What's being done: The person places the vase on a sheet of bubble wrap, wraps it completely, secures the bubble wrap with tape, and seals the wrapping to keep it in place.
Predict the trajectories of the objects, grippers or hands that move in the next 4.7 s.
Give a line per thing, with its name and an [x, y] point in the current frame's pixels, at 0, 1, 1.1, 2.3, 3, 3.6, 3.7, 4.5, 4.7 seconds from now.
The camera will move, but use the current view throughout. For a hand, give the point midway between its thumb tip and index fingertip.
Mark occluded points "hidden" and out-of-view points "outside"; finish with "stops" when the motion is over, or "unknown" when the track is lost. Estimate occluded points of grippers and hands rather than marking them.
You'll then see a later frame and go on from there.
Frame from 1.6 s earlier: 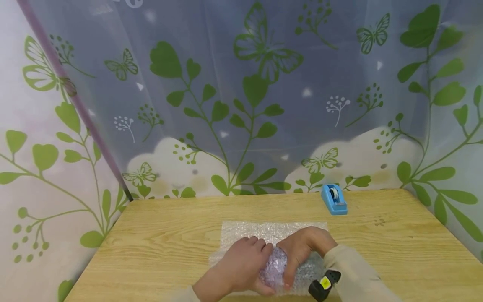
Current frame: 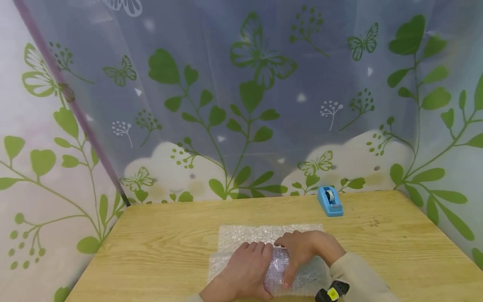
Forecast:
purple and blue vase: [288, 268] [282, 264] [283, 264] [282, 258] [282, 257] [281, 256] [281, 256] [281, 262] [280, 263]
left hand: [270, 265] [267, 263] [267, 263] [268, 256] [267, 256] [267, 254] [266, 254] [265, 262] [264, 264]

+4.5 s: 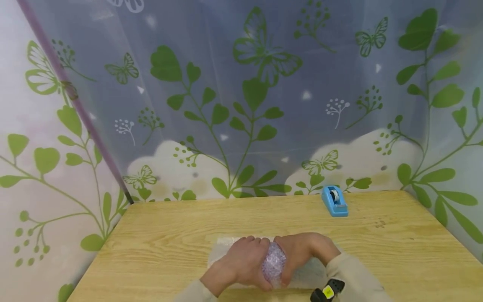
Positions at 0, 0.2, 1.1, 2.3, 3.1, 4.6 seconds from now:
right hand: [275, 262] [274, 264] [270, 256] [267, 260] [270, 261] [267, 254]

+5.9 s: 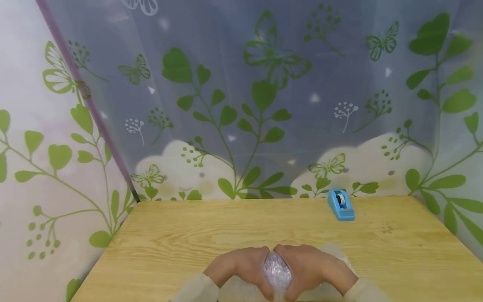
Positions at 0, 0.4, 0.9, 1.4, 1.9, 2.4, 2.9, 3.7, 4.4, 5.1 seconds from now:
left hand: [271, 275] [271, 270] [269, 268] [268, 264] [272, 263] [273, 261] [271, 257] [274, 266] [276, 261] [275, 261]
right hand: [277, 271] [277, 272] [276, 268] [275, 265] [278, 262] [277, 261] [280, 260] [281, 268] [281, 259] [283, 259]

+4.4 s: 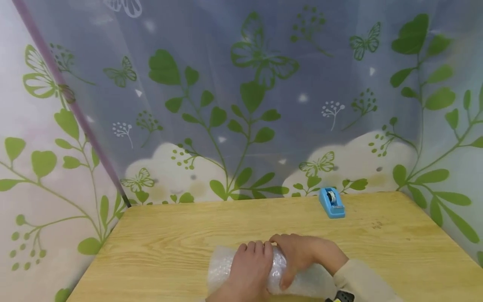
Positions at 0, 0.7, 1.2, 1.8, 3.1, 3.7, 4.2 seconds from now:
right hand: [273, 258] [274, 258] [273, 255] [270, 247] [272, 255] [276, 253] [317, 201]

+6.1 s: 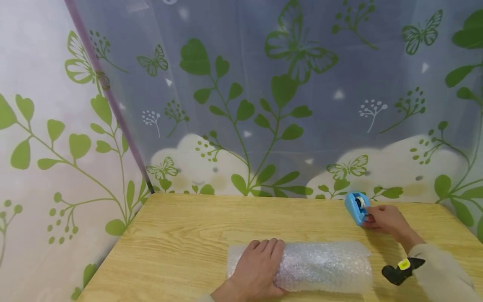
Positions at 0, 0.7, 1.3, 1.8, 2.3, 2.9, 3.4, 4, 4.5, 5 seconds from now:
strip of clear tape: hidden hidden hidden [373, 222] [372, 224] [370, 227] [320, 246] [297, 253] [296, 254] [300, 257]
left hand: [283, 261] [284, 260] [285, 259] [286, 260] [286, 260] [287, 260] [288, 260] [288, 257] [294, 258] [294, 260]
right hand: [361, 209] [365, 213] [366, 214] [367, 220] unknown

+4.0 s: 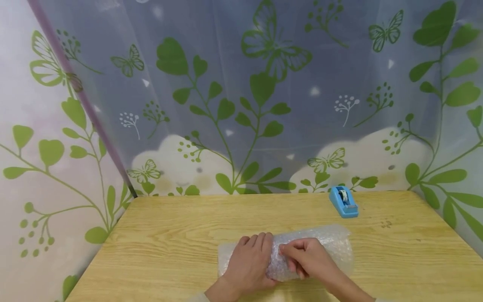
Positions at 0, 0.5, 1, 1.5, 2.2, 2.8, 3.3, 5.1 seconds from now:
left hand: [273, 251] [279, 252] [279, 253] [280, 254] [280, 253] [280, 253] [276, 252] [280, 225]
right hand: [280, 248] [280, 250] [281, 250] [283, 254] [290, 240] [286, 240] [285, 246] [300, 267]

